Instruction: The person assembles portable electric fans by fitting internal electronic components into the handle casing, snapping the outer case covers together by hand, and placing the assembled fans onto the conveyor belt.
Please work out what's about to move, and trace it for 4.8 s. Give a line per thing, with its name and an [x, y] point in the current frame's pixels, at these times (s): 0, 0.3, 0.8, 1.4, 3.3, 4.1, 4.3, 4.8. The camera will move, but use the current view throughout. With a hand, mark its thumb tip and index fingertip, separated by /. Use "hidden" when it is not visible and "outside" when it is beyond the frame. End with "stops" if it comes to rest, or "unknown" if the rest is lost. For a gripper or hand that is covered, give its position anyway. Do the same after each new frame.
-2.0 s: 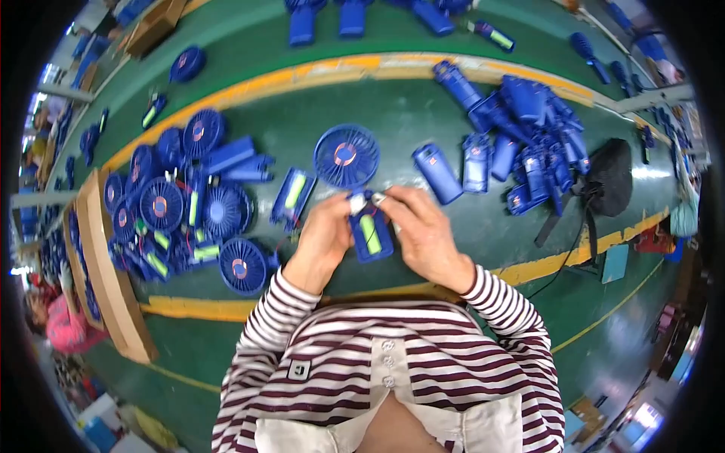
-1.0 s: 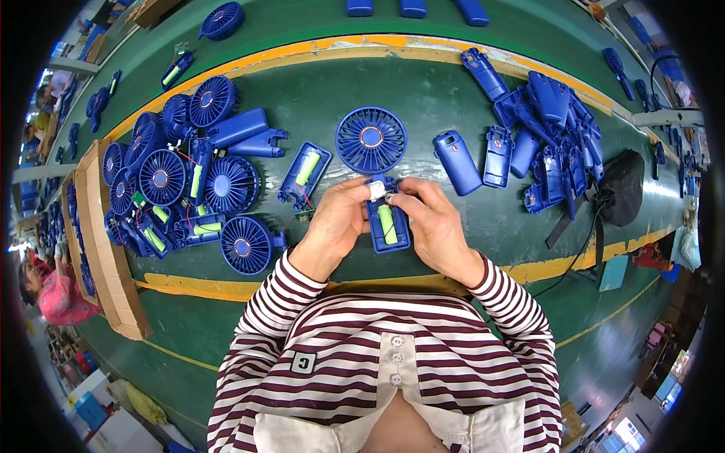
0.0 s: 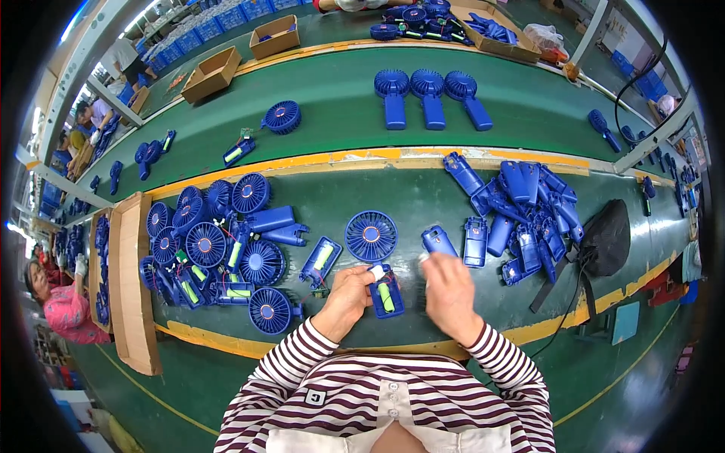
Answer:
blue handheld fan with battery in handle: [377, 265] [385, 267] [390, 275] stops
blue handle cover: [439, 246] [438, 246] [438, 249] [435, 274] [420, 256] stops
left hand: [378, 272]/[387, 271] [384, 273]/[394, 272] [389, 279]/[400, 278] [392, 285]/[403, 278] [391, 303]/[401, 287] stops
right hand: [433, 286]/[425, 265] [443, 274]/[450, 245] [439, 272]/[449, 244] [437, 290]/[454, 261] [408, 297]/[402, 285] [408, 294]/[403, 283] [407, 297]/[401, 284] [408, 300]/[402, 287]

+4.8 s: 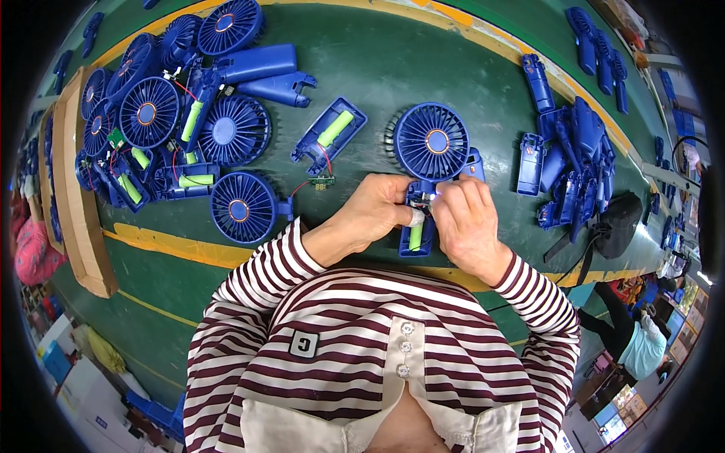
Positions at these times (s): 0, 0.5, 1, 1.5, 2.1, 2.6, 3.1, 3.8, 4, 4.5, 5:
blue handheld fan with battery in handle: [425, 186] [423, 184] [422, 182] [421, 181] [420, 183] [421, 183] [423, 178] [421, 172] [417, 157] [406, 161] [410, 153]
left hand: [418, 219]/[437, 198] [415, 214]/[430, 191] [414, 213]/[428, 194] [414, 215]/[428, 200] [414, 215]/[428, 197] [416, 215]/[428, 198] [411, 195]/[425, 189] [418, 182]/[424, 179] [425, 172]/[431, 164] [415, 185]/[424, 166] [417, 168]/[427, 167]
right hand: [440, 218]/[438, 200] [437, 217]/[441, 208] [435, 219]/[439, 207] [435, 220]/[438, 210] [432, 223]/[437, 214] [435, 221]/[437, 210] [441, 206]/[445, 202] [445, 202]/[445, 193] [435, 197]/[455, 168] [413, 183]/[407, 156] [470, 209]/[493, 184]

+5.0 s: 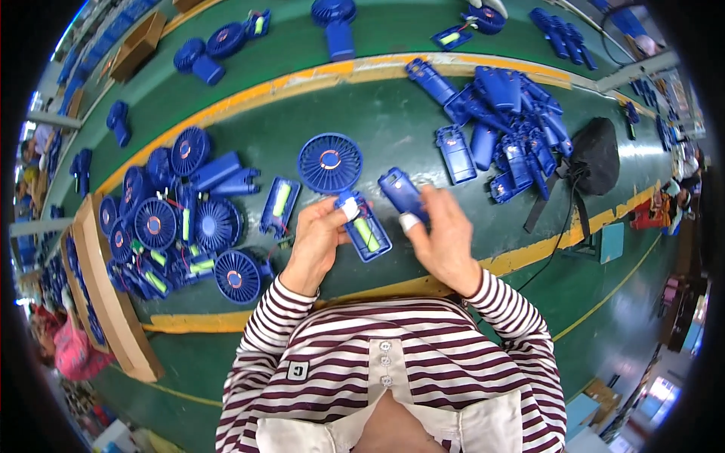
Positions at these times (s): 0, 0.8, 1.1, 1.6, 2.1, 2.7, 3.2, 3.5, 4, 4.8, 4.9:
blue handheld fan with battery in handle: [344, 197] [358, 212] [369, 217] [372, 209] [371, 207] [368, 210] [361, 215] [356, 214] [356, 208] [298, 33] [288, 29]
blue handle cover: [404, 196] [407, 196] [415, 206] [385, 241] [383, 239] [382, 242] [380, 242] [378, 240] [377, 233] [310, 42] [297, 34]
left hand: [354, 206]/[364, 201] [357, 219]/[369, 211] [365, 225]/[377, 218] [342, 203]/[370, 208] [348, 203]/[373, 212] [365, 214]/[375, 213] [357, 220]/[369, 207] [362, 225]/[372, 211] [366, 223]/[372, 205] stops
right hand: [410, 219]/[420, 190] [416, 224]/[423, 188] [420, 228]/[425, 190] [390, 265]/[392, 221] [384, 263]/[387, 220] [379, 263]/[385, 221] [364, 249]/[367, 237] [364, 246]/[366, 231] [363, 241]/[364, 227] [297, 54]/[303, 26] [283, 43]/[291, 15]

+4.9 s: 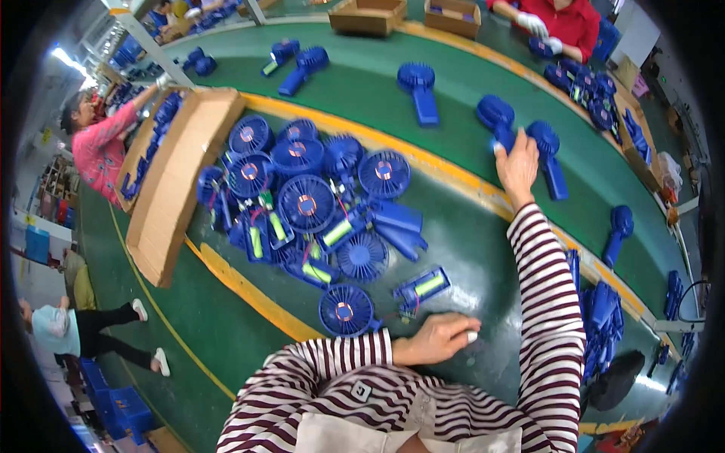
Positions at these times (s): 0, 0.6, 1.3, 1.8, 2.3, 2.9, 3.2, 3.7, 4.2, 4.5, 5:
blue handheld fan with battery in handle: [502, 129] [621, 273] stops
blue handle cover: [506, 140] [621, 286] stops
open blue handle casing with green battery: [423, 289] [422, 283] [493, 329] [461, 381] [462, 385] [435, 318] [434, 314] [445, 322] [442, 362] [444, 335] [451, 350]
round blue fan head: [346, 310] [346, 310] [448, 313] [470, 314] [466, 300] [508, 294] [518, 299] [535, 296] [530, 319] [520, 329] [502, 315]
left hand: [469, 335]/[478, 326] outside outside outside [442, 391]/[462, 384] [423, 321]/[445, 300] [424, 318]/[445, 291] [447, 338]/[442, 317] [458, 317]/[467, 348] [455, 336]/[465, 323] [466, 353]/[476, 341]
right hand: [501, 147]/[521, 129] [445, 291]/[446, 272] [492, 329]/[498, 330] [478, 352]/[486, 349] [459, 310]/[496, 273] [494, 295]/[540, 269] [511, 303]/[551, 271] [539, 292]/[562, 270] [541, 314]/[552, 285] [531, 322]/[539, 294] [511, 300]/[508, 284]

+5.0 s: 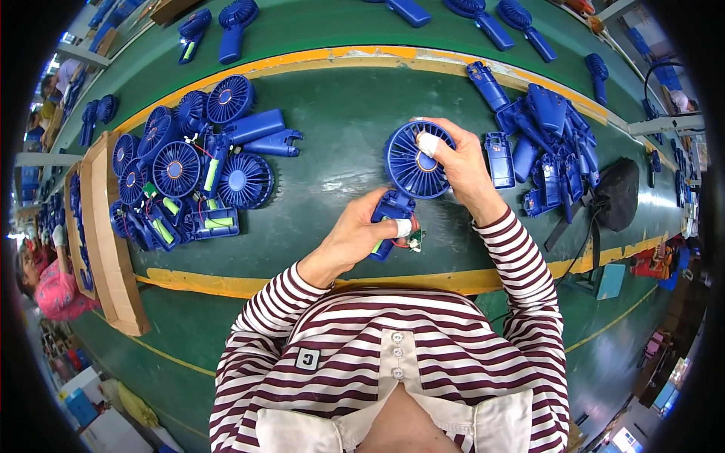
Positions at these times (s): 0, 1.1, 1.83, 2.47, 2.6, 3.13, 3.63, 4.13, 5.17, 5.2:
open blue handle casing with green battery: [387, 226] [370, 217] [380, 215] [391, 216] [393, 216] [394, 217] [395, 221] [398, 222] stops
round blue fan head: [421, 160] [375, 141] [384, 139] [388, 139] [390, 141] [390, 143] [388, 144] [391, 144] stops
left hand: [405, 221]/[411, 204] [367, 182]/[379, 180] [373, 174]/[389, 176] [378, 169]/[394, 173] [377, 167]/[397, 169] [379, 167]/[400, 174] [381, 170]/[395, 177] [385, 173]/[399, 180] [387, 180]/[400, 188] [389, 179]/[401, 188]
right hand: [418, 138]/[411, 126] [385, 199]/[382, 183] [399, 218]/[397, 207] [411, 201]/[409, 190] [415, 192]/[412, 181] [418, 187]/[411, 179] [419, 199]/[409, 188] [423, 200]/[412, 186] [419, 206]/[412, 191] [420, 206]/[413, 191]

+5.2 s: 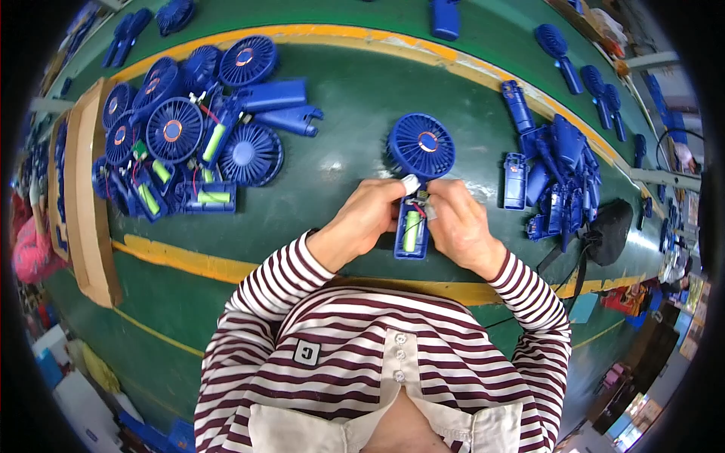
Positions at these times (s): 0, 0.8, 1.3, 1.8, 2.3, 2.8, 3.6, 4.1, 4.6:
open blue handle casing with green battery: [412, 226] [380, 217] [385, 212] [390, 218] [404, 220] [409, 228] [397, 193] [389, 183] [401, 210]
round blue fan head: [421, 146] [402, 138] [408, 135] [407, 138] [417, 143] [421, 150] [366, 124] [340, 143] [382, 128]
left hand: [409, 180]/[418, 191] [378, 172]/[390, 175] [383, 180]/[395, 173] [390, 186]/[399, 176] [407, 187]/[413, 190] [413, 187]/[419, 190] [388, 171]/[390, 160] [381, 177]/[379, 149] [399, 181]/[405, 169]
right hand: [435, 213]/[433, 197] [398, 212]/[403, 199] [402, 203]/[412, 193] [406, 203]/[412, 196] [421, 203]/[427, 199] [431, 207]/[434, 204] [404, 187]/[408, 182] [400, 184]/[419, 171] [403, 189]/[414, 162]

